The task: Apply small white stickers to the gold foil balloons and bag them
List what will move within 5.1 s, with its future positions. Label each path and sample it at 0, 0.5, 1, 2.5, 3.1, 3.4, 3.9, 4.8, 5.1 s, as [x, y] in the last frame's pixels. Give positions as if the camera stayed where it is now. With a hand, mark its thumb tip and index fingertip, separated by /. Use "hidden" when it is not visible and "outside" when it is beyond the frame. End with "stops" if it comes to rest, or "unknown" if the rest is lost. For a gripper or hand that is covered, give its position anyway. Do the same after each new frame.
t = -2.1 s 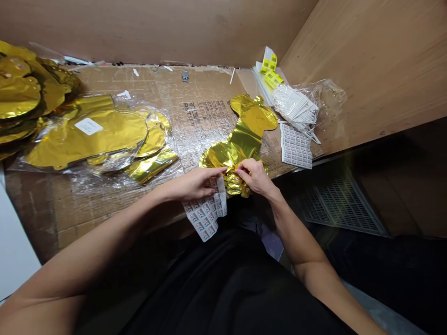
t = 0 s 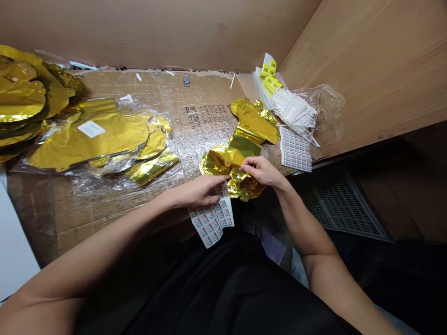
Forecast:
white sticker sheet: [212, 218] [221, 188] [223, 190] [226, 203] [222, 201] [222, 200] [222, 195] [206, 207] [211, 217]
gold foil balloon: [239, 153] [256, 118] stops
left hand: [216, 198]/[235, 180] [222, 169]/[212, 164] [217, 165]/[206, 170] [226, 187]/[223, 172] [224, 185]/[223, 171] [223, 183]/[221, 170] [224, 181]/[218, 167] [214, 192]/[227, 173] [218, 201]/[230, 189]
right hand: [241, 164]/[244, 170] [234, 184]/[239, 170] [241, 182]/[243, 188] [225, 175]/[228, 178] [227, 174]/[227, 177] [227, 174]/[229, 173] [231, 177]/[229, 176] [236, 175]/[240, 175] [247, 156]/[250, 163]

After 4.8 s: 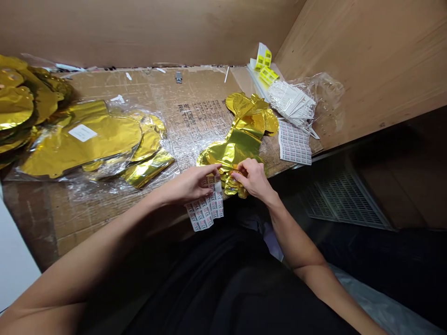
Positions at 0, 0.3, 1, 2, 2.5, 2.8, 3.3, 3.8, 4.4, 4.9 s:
white sticker sheet: [205, 207] [210, 217] [220, 191] [222, 192] [213, 205] [211, 207] [212, 216] [220, 191] [209, 207] [215, 215]
gold foil balloon: [236, 150] [239, 145] [254, 112] [254, 112] [254, 112] [254, 112] [254, 112] hidden hidden hidden
gold foil balloon: hidden hidden [239, 151] [239, 151] [239, 151] [237, 150] [238, 149] [254, 122] stops
left hand: [212, 191]/[225, 171] [217, 200]/[229, 187] [221, 178]/[213, 164] [219, 174]/[217, 172] [218, 183]/[222, 171] [219, 184]/[221, 176] [226, 196]/[229, 193] [220, 176]/[214, 165] [215, 189]/[223, 172] [221, 197]/[235, 182]
right hand: [234, 173]/[238, 172] [245, 152]/[248, 160] [233, 180]/[230, 173] [233, 184]/[225, 180] [235, 171]/[236, 175] [233, 173]/[238, 173] [244, 150]/[251, 157] [219, 171]/[215, 169] [233, 170]/[236, 176] [233, 168]/[238, 176]

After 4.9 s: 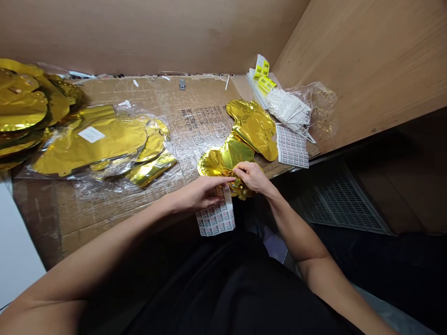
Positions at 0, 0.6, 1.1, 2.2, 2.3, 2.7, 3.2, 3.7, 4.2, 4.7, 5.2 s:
white sticker sheet: [215, 214] [219, 186] [218, 182] [218, 183] [218, 185] [210, 195] [207, 206] [217, 200] [214, 177] [211, 190] [212, 181]
gold foil balloon: [230, 158] [254, 126] [254, 126] [254, 126] [254, 126] [254, 126] [254, 126] hidden hidden hidden hidden
gold foil balloon: hidden [238, 156] [238, 156] [238, 156] [238, 156] [238, 156] [232, 160] [258, 130] [253, 125] stops
left hand: [221, 197]/[235, 182] [218, 171]/[209, 162] [217, 167]/[207, 160] [216, 165]/[205, 159] [215, 165]/[205, 160] [220, 182]/[218, 173] [217, 188]/[216, 183] [224, 189]/[222, 181] [211, 160]/[200, 154] [217, 176]/[212, 168] [212, 164]/[203, 156]
right hand: [233, 170]/[238, 178] [252, 146]/[252, 145] [237, 177]/[233, 171] [234, 177]/[231, 172] [236, 177]/[230, 174] [242, 173]/[241, 175] [234, 178]/[240, 175] [266, 121]/[269, 133] [240, 180]/[232, 174] [247, 171]/[246, 172] [244, 172]/[238, 169]

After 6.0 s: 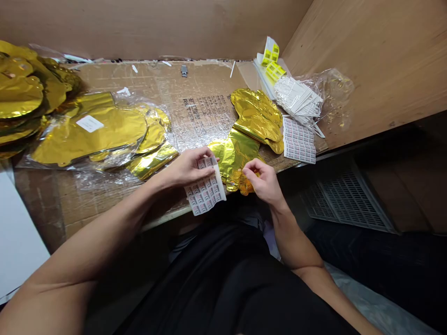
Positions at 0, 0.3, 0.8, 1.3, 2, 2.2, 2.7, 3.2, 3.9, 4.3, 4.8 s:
white sticker sheet: [205, 188] [203, 196] [208, 200] [213, 198] [227, 174] [227, 175] [229, 187] [228, 181] [227, 181] [213, 190] [210, 201]
gold foil balloon: [235, 154] [233, 154] [234, 153] [261, 122] [260, 117] stops
gold foil balloon: hidden hidden hidden [245, 148] [245, 148] [245, 148] [245, 148] [245, 148] [245, 148] [245, 148] [234, 153]
left hand: [216, 171]/[212, 162] [212, 178]/[217, 171] [220, 189]/[227, 182] [224, 184]/[225, 177] [218, 158]/[206, 157] [223, 165]/[213, 160] [228, 183]/[222, 172] [226, 178]/[217, 161] [226, 175]/[220, 166] [218, 182]/[223, 168] [208, 187]/[227, 168]
right hand: [243, 170]/[244, 175] [239, 165]/[245, 169] [239, 162]/[242, 171] [270, 110]/[272, 125] [243, 171]/[246, 174] [244, 170]/[246, 178] [235, 180]/[237, 179] [228, 174]/[228, 170] [244, 171]/[240, 171] [250, 165]/[249, 168] [235, 169]/[240, 169]

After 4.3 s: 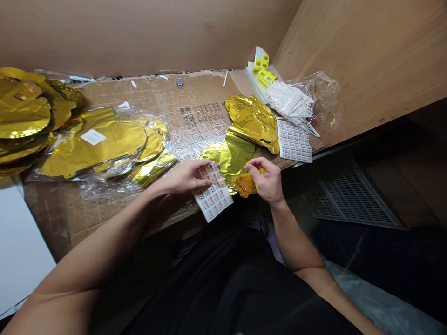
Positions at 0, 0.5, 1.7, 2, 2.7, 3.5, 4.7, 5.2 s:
white sticker sheet: [212, 194] [209, 205] [223, 205] [220, 202] [220, 209] [224, 214] [233, 214] [237, 210]
gold foil balloon: [233, 156] [228, 157] [260, 123] [260, 123] [260, 123] [260, 123] [260, 123] hidden
gold foil balloon: hidden hidden [240, 167] [240, 167] [240, 167] [240, 167] [243, 141] [254, 122]
left hand: [216, 185]/[221, 171] [207, 191]/[224, 172] [219, 193]/[218, 180] [214, 195]/[203, 184] [211, 203]/[198, 194] [219, 206]/[209, 195] [228, 204]/[230, 194] [224, 197]/[219, 193]
right hand: [246, 167]/[245, 170] [232, 172]/[237, 172] [288, 104]/[286, 109] [239, 193]/[233, 190] [244, 198]/[238, 191] [234, 202]/[231, 203] [251, 137]/[258, 147] [231, 197]/[228, 198]

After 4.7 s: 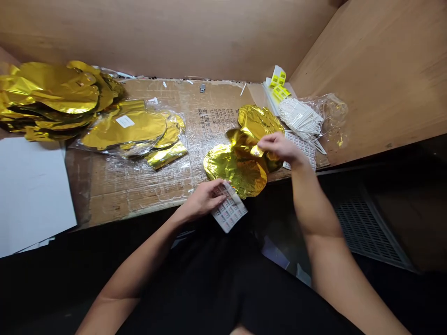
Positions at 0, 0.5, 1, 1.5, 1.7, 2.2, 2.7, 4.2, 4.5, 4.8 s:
white sticker sheet: [228, 207] [232, 203] [228, 204] [221, 218] [220, 218] [227, 215] [223, 219] [226, 215] [218, 221] [219, 218]
gold foil balloon: [250, 144] [263, 129] [263, 129] [263, 129] [263, 129] [263, 129] [263, 129] hidden hidden hidden
gold foil balloon: [235, 170] [235, 170] [235, 170] [235, 170] [229, 162] [234, 159] [235, 166] [261, 129] stops
left hand: [225, 197]/[229, 188] [223, 188]/[218, 185] [227, 193]/[220, 183] [221, 200]/[229, 196] [220, 201]/[228, 198] [222, 203]/[232, 200] [222, 202]/[231, 201] [224, 198]/[224, 189] [219, 202]/[229, 197] [219, 202]/[230, 197]
right hand: [257, 141]/[263, 151] [229, 190]/[226, 191] [232, 192]/[226, 186] [232, 175]/[235, 179] [239, 174]/[247, 177] [234, 180]/[238, 180] [244, 160]/[251, 168] [239, 178]/[239, 181] [236, 178]/[242, 183] [235, 179]/[240, 183]

